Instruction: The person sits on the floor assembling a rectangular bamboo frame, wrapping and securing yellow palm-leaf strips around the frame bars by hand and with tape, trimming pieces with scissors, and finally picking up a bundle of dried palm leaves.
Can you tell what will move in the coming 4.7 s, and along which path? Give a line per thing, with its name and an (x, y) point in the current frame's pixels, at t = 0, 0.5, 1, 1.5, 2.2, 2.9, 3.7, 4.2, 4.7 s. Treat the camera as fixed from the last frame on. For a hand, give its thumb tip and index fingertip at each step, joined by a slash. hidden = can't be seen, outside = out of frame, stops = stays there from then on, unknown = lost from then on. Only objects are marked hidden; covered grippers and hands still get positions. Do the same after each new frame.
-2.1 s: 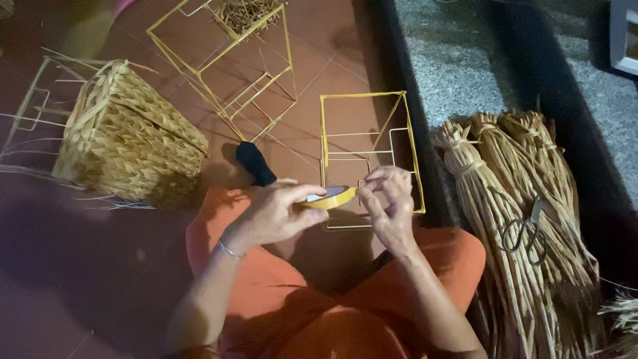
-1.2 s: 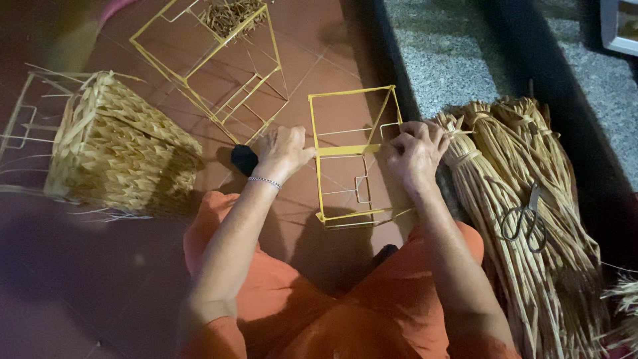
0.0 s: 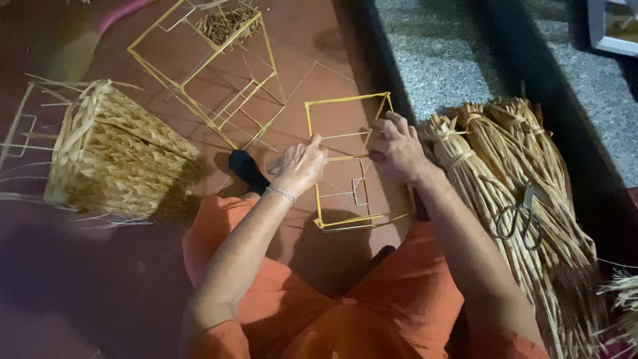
roll of yellow tape: (279, 165) (293, 158) (332, 164) (332, 155) (339, 159) (309, 177) (276, 188) (277, 188) (285, 190)
rectangular wire basket frame with yellow tape: (356, 162) (360, 159) (366, 154) (359, 142) (365, 138) (352, 146) (328, 148) stops
black metal scissors: (521, 215) (521, 215) (521, 215) (519, 196) (531, 204) (466, 188) (321, 186) (313, 179) (308, 182)
left hand: (321, 160)/(319, 159) (334, 158)/(327, 157) (345, 152)/(341, 151) (339, 138)/(332, 139) (338, 149)/(317, 125) (314, 164)/(311, 165) (280, 165)/(281, 164) (282, 167)/(282, 165) (289, 171)/(290, 170)
right hand: (370, 158)/(366, 145) (383, 152)/(392, 146) (403, 143)/(407, 140) (498, 175)/(511, 180) (514, 210)/(533, 211) (460, 191)/(437, 177) (274, 177)/(300, 201) stops

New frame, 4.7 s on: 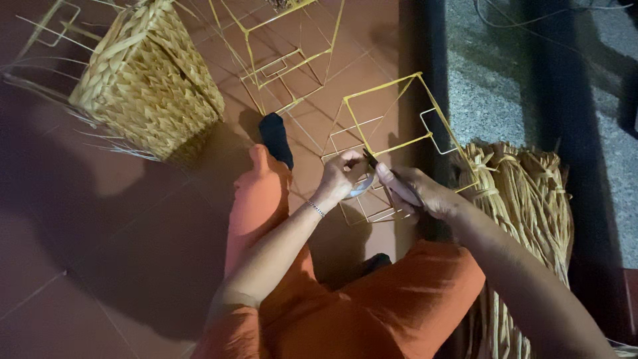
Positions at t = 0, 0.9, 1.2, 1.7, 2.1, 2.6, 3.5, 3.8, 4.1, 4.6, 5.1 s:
roll of yellow tape: (357, 181) (411, 232) (446, 233) (423, 222) (406, 229) (415, 240) (412, 160) (417, 136) (397, 143) (362, 164) (390, 231)
rectangular wire basket frame with yellow tape: (395, 150) (415, 145) (415, 145) (415, 145) (415, 145) (415, 145) (408, 118) (403, 138) (397, 171) (414, 197) (399, 207)
black metal scissors: (393, 181) (546, 248) (544, 270) (533, 275) stops
left hand: (369, 162)/(369, 161) (425, 235)/(422, 235) (450, 236)/(444, 236) (430, 226)/(431, 222) (412, 234)/(411, 232) (427, 242)/(426, 239) (410, 141)/(405, 143) (414, 109)/(408, 112) (390, 107)/(383, 110) (360, 130)/(360, 128) (393, 218)/(396, 215)
right hand: (381, 166)/(393, 198) (557, 238)/(587, 241) (574, 261)/(581, 269) (465, 214)/(473, 203) (426, 207)/(428, 199) (426, 209)/(429, 202) (457, 177)/(455, 166) (437, 181)/(433, 174) (435, 216)/(422, 218) (470, 218)/(459, 232) (446, 194)/(434, 202)

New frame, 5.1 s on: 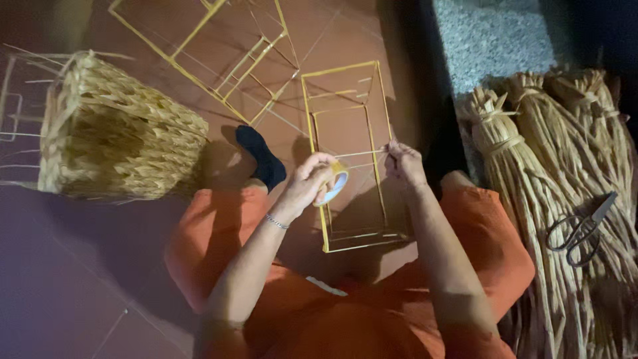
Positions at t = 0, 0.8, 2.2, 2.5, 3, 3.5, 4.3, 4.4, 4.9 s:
roll of yellow tape: (331, 182) (348, 185) (349, 158) (324, 158) (302, 159) (297, 165) hidden hidden hidden
rectangular wire basket frame with yellow tape: (354, 157) (350, 146) (350, 146) (350, 146) (359, 149) (362, 147) (370, 143) (374, 140) (382, 137)
left hand: (330, 170)/(335, 167) (365, 192)/(369, 183) (349, 150)/(352, 154) (334, 149)/(328, 153) (329, 156)/(308, 153) (334, 157)/(330, 155) (350, 149)/(342, 142) (345, 148)/(341, 119) (339, 146)/(328, 139)
right hand: (387, 133)/(378, 143) (376, 194)/(376, 193) (394, 137)/(400, 141) (397, 136)/(404, 139) (403, 134)/(408, 138) (397, 143)/(398, 136) (398, 142)/(405, 129) (392, 147)/(398, 120) (343, 146)/(347, 144)

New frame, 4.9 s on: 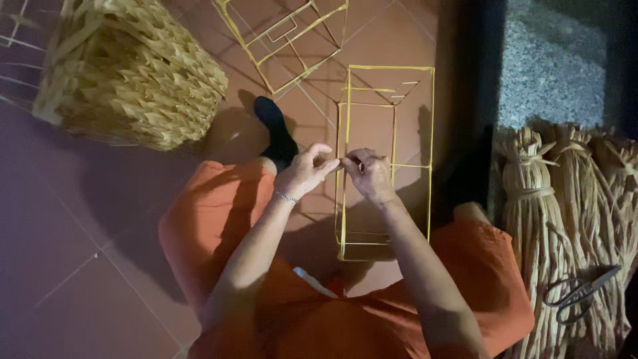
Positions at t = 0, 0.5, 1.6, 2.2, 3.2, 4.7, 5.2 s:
roll of yellow tape: hidden (310, 170) (327, 150) (290, 134) (288, 135) hidden hidden
rectangular wire basket frame with yellow tape: (385, 165) (391, 163) (361, 158) (361, 155) (362, 155) (375, 167) (377, 166)
left hand: (339, 161)/(329, 149) (334, 159)/(330, 160) (336, 137)/(329, 144) (319, 135)/(302, 128) (322, 141)/(322, 136) (338, 164)/(333, 161) (337, 157)/(328, 126)
right hand: (343, 160)/(348, 159) (363, 153)/(367, 153) (404, 162)/(408, 164) (407, 160)/(412, 162) (399, 168)/(405, 169) (376, 168)/(382, 161) (384, 165)/(392, 156)

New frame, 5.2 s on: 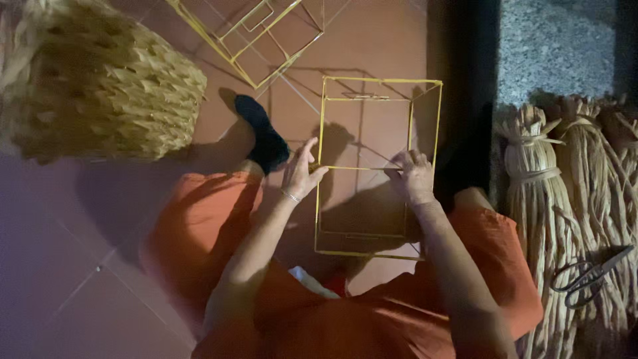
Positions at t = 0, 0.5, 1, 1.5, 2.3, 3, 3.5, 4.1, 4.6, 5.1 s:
roll of yellow tape: hidden (306, 180) (350, 175) (358, 171) (308, 150) (300, 149) (300, 154) (297, 166) (300, 171) hidden
rectangular wire basket frame with yellow tape: (375, 170) (379, 169) (337, 158) (367, 168) (370, 169) (372, 168) (372, 170) (376, 173) (376, 175) (354, 154)
left hand: (331, 163)/(318, 131) (313, 162)/(301, 175) (336, 163)/(340, 177) (372, 176)/(370, 176) (338, 160)/(316, 146) (334, 155)/(323, 142) (336, 158)/(340, 154) (338, 159)/(340, 149) (348, 172)/(340, 165) (333, 169)/(321, 171)
right hand: (383, 166)/(391, 156) (313, 160)/(317, 159) (380, 161)/(376, 162) (406, 172)/(404, 177) (410, 178)/(414, 168) (410, 182)/(412, 177) (409, 177)/(412, 177) (412, 175)/(419, 177) (398, 177)/(407, 172) (556, 250)/(558, 261)

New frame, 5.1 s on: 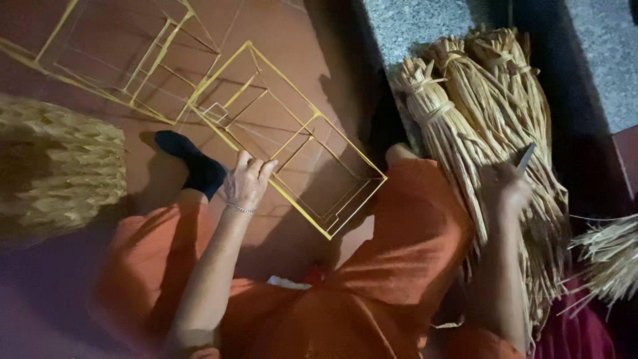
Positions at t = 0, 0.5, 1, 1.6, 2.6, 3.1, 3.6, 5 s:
roll of yellow tape: hidden hidden hidden (275, 173) (278, 184) (261, 174) hidden hidden
rectangular wire basket frame with yellow tape: (287, 142) (300, 140) (309, 133) (311, 128) (310, 129) (309, 129) (305, 134) (298, 148)
black metal scissors: (516, 172) (525, 172) (450, 178) (305, 186) (312, 182) (507, 146) (504, 166) (504, 166)
left hand: (273, 162)/(264, 168) (273, 163)/(248, 146) (283, 158)/(263, 157) (281, 156)/(278, 152) (285, 170)/(284, 167) (291, 177)/(294, 170) (294, 188)/(298, 181) (270, 183)/(265, 182)
right hand: (488, 163)/(494, 172) (511, 180)/(523, 182) (474, 179)/(449, 160) (310, 175)/(326, 192) (323, 185)/(328, 189) (496, 142)/(514, 133) (408, 159)/(407, 156) (339, 201)/(332, 190)

